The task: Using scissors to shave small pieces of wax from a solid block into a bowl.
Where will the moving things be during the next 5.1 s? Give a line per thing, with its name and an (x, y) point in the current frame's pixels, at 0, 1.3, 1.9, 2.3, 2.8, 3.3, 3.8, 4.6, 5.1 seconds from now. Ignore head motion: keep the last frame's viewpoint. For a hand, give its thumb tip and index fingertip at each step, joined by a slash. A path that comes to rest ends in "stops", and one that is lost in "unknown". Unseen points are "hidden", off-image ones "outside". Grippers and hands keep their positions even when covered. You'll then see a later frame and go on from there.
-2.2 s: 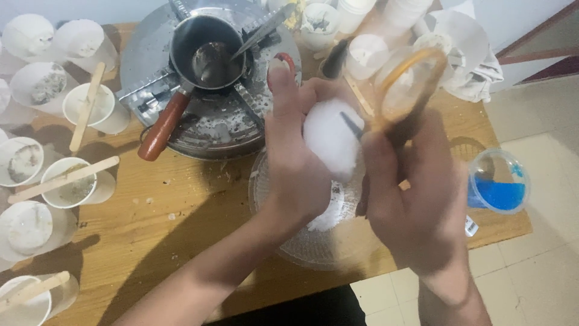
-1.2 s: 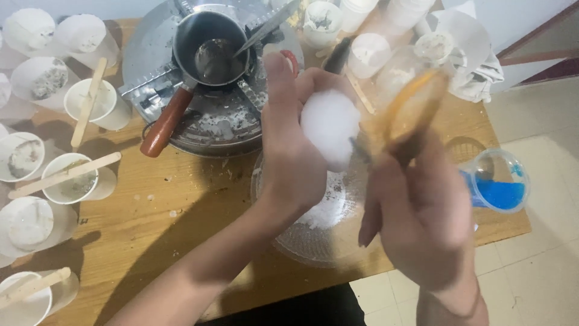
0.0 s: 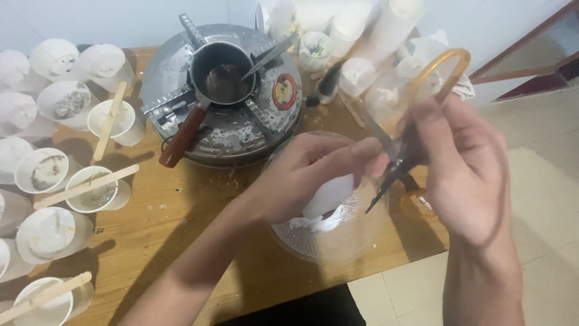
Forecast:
white wax block: (329, 192) (336, 182) (338, 183) (338, 186) (308, 145) (323, 153) (339, 149) (336, 166) (346, 178)
orange-handled scissors: (398, 163) (363, 151) (364, 149) (372, 152) (420, 138) (448, 162) (424, 185) (414, 231) (396, 200)
left hand: (372, 145)/(352, 189) (362, 122)/(360, 179) (364, 124)/(361, 179) (369, 128)/(358, 182) (308, 84)/(334, 126) (317, 86)/(351, 122) (365, 182)/(346, 106) (354, 191)/(346, 155) (357, 203)/(353, 170)
right hand: (423, 99)/(405, 140) (358, 210)/(371, 123) (360, 183)/(389, 144) (373, 183)/(410, 142) (413, 159)/(485, 137) (439, 202)/(465, 202) (396, 219)/(440, 199) (385, 247)/(424, 225) (384, 218)/(445, 196)

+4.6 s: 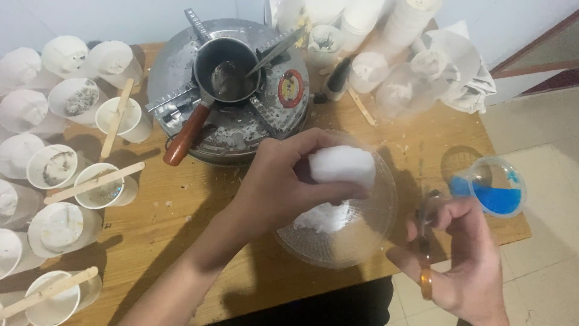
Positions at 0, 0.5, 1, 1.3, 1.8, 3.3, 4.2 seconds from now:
white wax block: (342, 168) (353, 181) (347, 175) (343, 173) (336, 176) (334, 181) (336, 185)
orange-handled scissors: (424, 237) (407, 203) (410, 202) (407, 200) (407, 199) (397, 201) (397, 205)
left hand: (360, 195)/(353, 157) (363, 207)/(360, 173) (362, 207)/(363, 182) (359, 204)/(351, 191) (352, 202)/(350, 191) (352, 207)/(356, 192) (350, 216)/(350, 197)
right hand: (393, 252)/(436, 231) (392, 222)/(460, 201) (428, 214)/(465, 209) (444, 213)/(468, 213) (447, 209)/(467, 212) (421, 219)/(460, 208) (386, 231)/(456, 203)

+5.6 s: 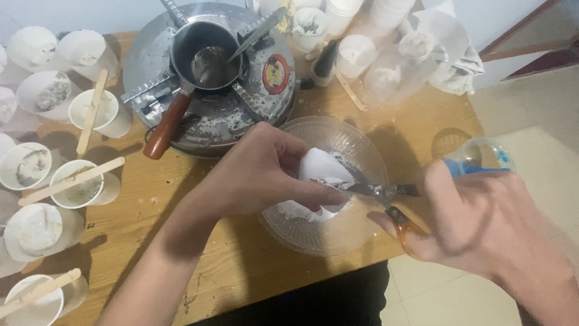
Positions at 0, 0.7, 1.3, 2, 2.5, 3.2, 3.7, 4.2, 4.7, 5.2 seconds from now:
white wax block: (325, 176) (322, 174) (322, 173) (320, 172) (319, 172) (320, 168) (319, 150) (324, 166) (320, 166) (318, 167)
orange-handled scissors: (382, 191) (386, 186) (379, 190) (382, 184) (383, 183) (389, 187) (398, 218) (413, 213) (435, 205) (432, 192)
left hand: (341, 205)/(343, 184) (338, 201)/(343, 183) (338, 201)/(340, 184) (334, 197)/(336, 183) (334, 198)/(340, 179) (336, 197)/(335, 174) (322, 165)/(315, 137) (322, 184)/(319, 158) (326, 192)/(318, 159) (324, 177)/(299, 166)
right hand: (383, 221)/(442, 185) (413, 202)/(444, 191) (405, 217)/(424, 181) (416, 194)/(422, 182) (423, 188)/(428, 182) (432, 190)/(442, 189) (400, 258)/(442, 231) (413, 261)/(458, 215) (434, 250)/(474, 197) (435, 209)/(477, 181)

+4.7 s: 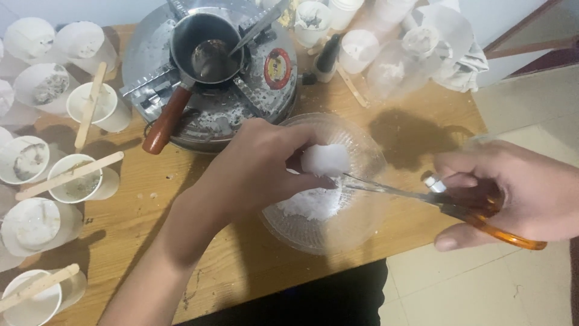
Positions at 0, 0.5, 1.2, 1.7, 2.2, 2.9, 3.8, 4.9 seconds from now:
white wax block: (325, 160) (323, 162) (337, 166) (343, 171) stops
orange-handled scissors: (440, 201) (436, 188) (416, 181) (412, 187) (413, 199) (433, 221) (421, 214) (388, 224)
left hand: (331, 187)/(323, 154) (328, 172)/(303, 161) (341, 150)/(336, 143) (357, 181)/(315, 180) (383, 229)/(388, 161) (357, 244)/(365, 145) (306, 189)/(281, 131) (351, 224)/(331, 188)
right hand: (438, 246)/(479, 193) (440, 204)/(483, 177) (433, 189)/(478, 193) (417, 204)/(462, 185) (418, 224)/(457, 196) (422, 260)/(490, 239) (495, 279)/(416, 220) (376, 247)/(446, 217)

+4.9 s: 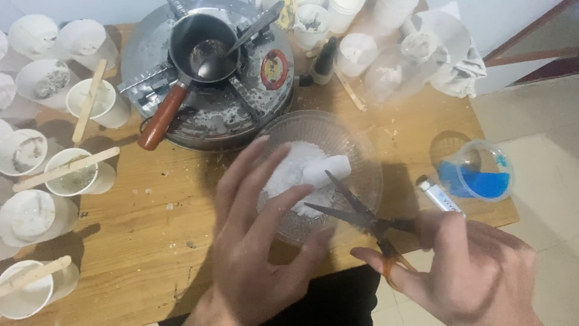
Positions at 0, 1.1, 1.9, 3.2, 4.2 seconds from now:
white wax block: (327, 171) (327, 171) (332, 168) (334, 163) (302, 189)
orange-handled scissors: (375, 225) (388, 223) (458, 215) (374, 218) (358, 238)
left hand: (331, 223)/(312, 186) (319, 199)/(320, 198) (343, 172)/(333, 168) (337, 179)/(328, 147) (308, 198)/(296, 178)
right hand: (363, 248)/(432, 220) (372, 238)/(447, 223) (421, 237)/(489, 213) (350, 248)/(411, 228) (351, 267)/(396, 241)

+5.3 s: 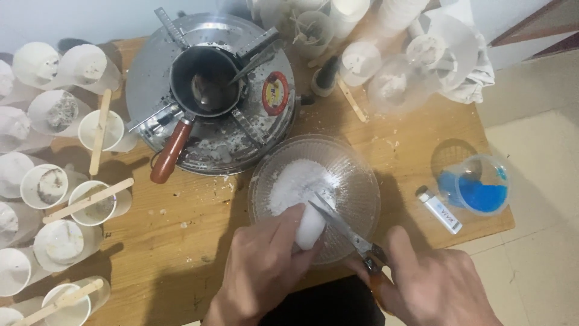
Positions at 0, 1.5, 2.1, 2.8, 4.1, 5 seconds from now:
white wax block: (310, 225) (307, 217) (306, 218) (303, 215) (307, 216) (304, 212)
orange-handled scissors: (364, 247) (359, 239) (358, 237) (363, 235) (354, 232) (361, 234)
left hand: (320, 230)/(304, 211) (314, 225)/(300, 201) (315, 225)/(297, 200) (314, 225)/(296, 197) (315, 224)/(299, 197) (312, 222)/(296, 194)
right hand: (370, 276)/(392, 251) (357, 266)/(393, 247) (355, 264)/(390, 246) (353, 267)/(393, 243) (343, 268)/(385, 234) (345, 278)/(394, 239)

